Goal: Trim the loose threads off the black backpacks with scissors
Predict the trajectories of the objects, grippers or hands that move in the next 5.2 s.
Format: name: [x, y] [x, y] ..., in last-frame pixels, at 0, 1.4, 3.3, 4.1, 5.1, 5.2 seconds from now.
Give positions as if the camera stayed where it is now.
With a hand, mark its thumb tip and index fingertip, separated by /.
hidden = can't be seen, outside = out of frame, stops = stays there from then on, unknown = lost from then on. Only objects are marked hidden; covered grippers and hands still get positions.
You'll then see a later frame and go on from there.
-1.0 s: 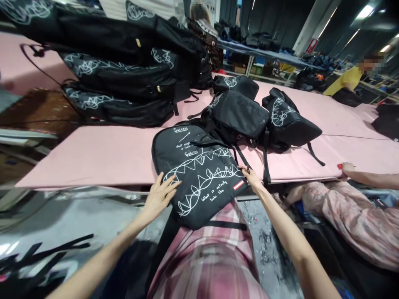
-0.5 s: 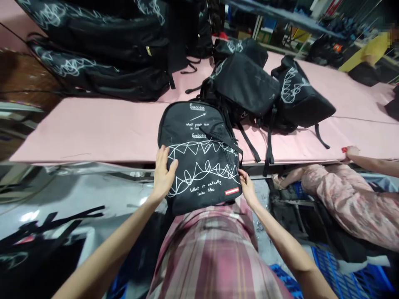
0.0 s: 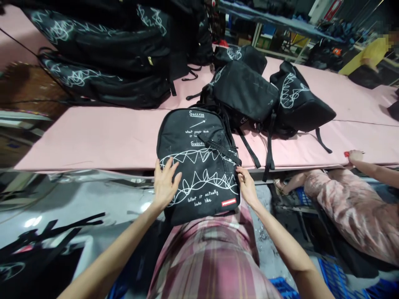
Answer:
black backpack with white Success print: [198, 166] [208, 173] [206, 172] [213, 169] [204, 179] [205, 178]
small black thread snips: hidden hidden [258, 143] [265, 149] [228, 177] [228, 179]
left hand: [180, 173]/[180, 163] [238, 169]/[230, 154] [228, 172]/[232, 166] [201, 140]/[205, 141] [189, 183]/[196, 184] [199, 154]/[205, 155]
right hand: [239, 175]/[235, 169] [238, 191]/[233, 193] [232, 161]/[228, 163] [264, 151]/[261, 157] [229, 177]/[220, 176] [231, 180]/[221, 179]

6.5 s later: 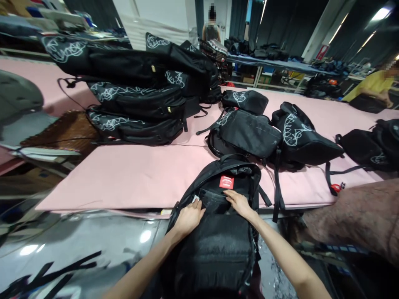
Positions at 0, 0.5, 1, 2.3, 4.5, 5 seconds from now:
black backpack with white Success print: [215, 228] [210, 227] [215, 225] [211, 230] [226, 219] [226, 242]
small black thread snips: hidden [279, 211] [274, 215] [264, 215] outside outside
left hand: [203, 209]/[201, 204] [198, 180]/[200, 177] [262, 213]/[260, 209] [183, 171]/[184, 177] [242, 242]/[239, 246] [231, 268]/[241, 226]
right hand: [228, 198]/[224, 192] [268, 205]/[264, 204] [262, 213]/[262, 213] [254, 211]/[253, 212] [275, 265]/[261, 251] outside/[233, 296]

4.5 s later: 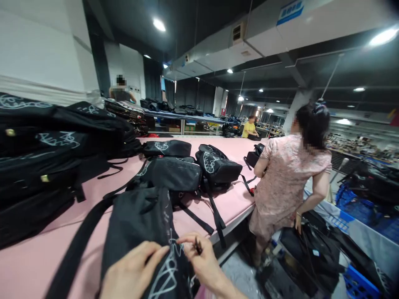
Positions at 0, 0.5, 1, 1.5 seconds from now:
black backpack with white Success print: [142, 241] [146, 264] outside outside
small black thread snips: [198, 247] outside outside outside
left hand: [161, 253]/[162, 261] [156, 290]/[161, 243] [151, 267]/[161, 234] outside
right hand: [186, 245]/[177, 246] outside outside outside

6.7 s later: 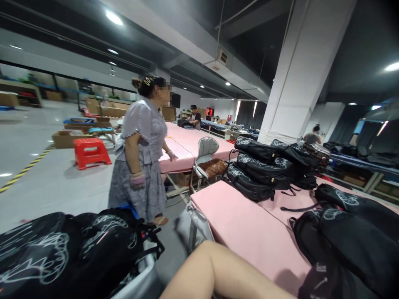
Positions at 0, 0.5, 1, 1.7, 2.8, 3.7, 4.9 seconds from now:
black backpack with white Success print: hidden hidden outside outside outside outside [374, 296]

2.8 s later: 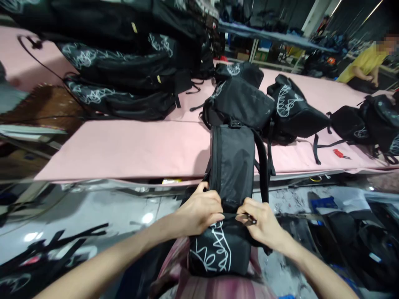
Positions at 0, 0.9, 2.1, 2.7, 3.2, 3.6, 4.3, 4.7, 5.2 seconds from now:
black backpack with white Success print: [228, 199] [247, 162] [218, 136] [229, 136] [220, 141] [231, 138] [207, 137] [199, 167] [216, 165]
small black thread snips: [249, 218] [278, 242] [253, 149] [273, 104] [291, 64] [308, 105] [284, 110] [283, 91] [293, 98]
left hand: [222, 219]/[219, 223] [239, 170]/[206, 195] [203, 111]/[202, 90] [247, 37]/[243, 60] [265, 15]/[235, 86] [243, 88]/[250, 79] [236, 121]/[240, 108] [228, 169]/[236, 124] [252, 202]/[245, 147]
right hand: [243, 218]/[238, 222] [257, 226]/[255, 226] [252, 136]/[232, 130] [263, 102]/[258, 104] [280, 63]/[283, 73] [293, 104]/[295, 116] [277, 114]/[279, 121] [265, 79]/[253, 102] [258, 111]/[253, 117]

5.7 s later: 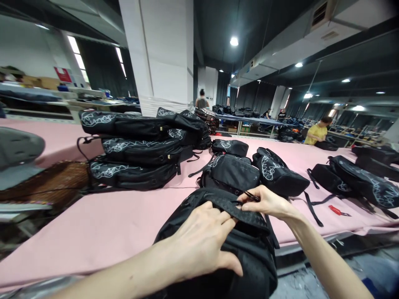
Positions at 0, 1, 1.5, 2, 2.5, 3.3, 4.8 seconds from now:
black backpack with white Success print: [218, 249] [217, 259] [217, 259] [209, 267] [203, 267] [211, 288] outside
small black thread snips: [252, 197] [246, 187] [248, 185] [237, 195] [233, 235] hidden hidden
left hand: [245, 274]/[234, 229] [236, 270]/[235, 242] [227, 201]/[219, 206] [216, 204]/[209, 210] [216, 207]/[206, 216] [223, 224]/[211, 236] [220, 234]/[217, 247]
right hand: [239, 207]/[235, 207] [236, 191]/[241, 196] [238, 190]/[245, 197] [234, 199]/[232, 189] [226, 238]/[218, 238] [233, 244]/[228, 237] [232, 262]/[223, 258]

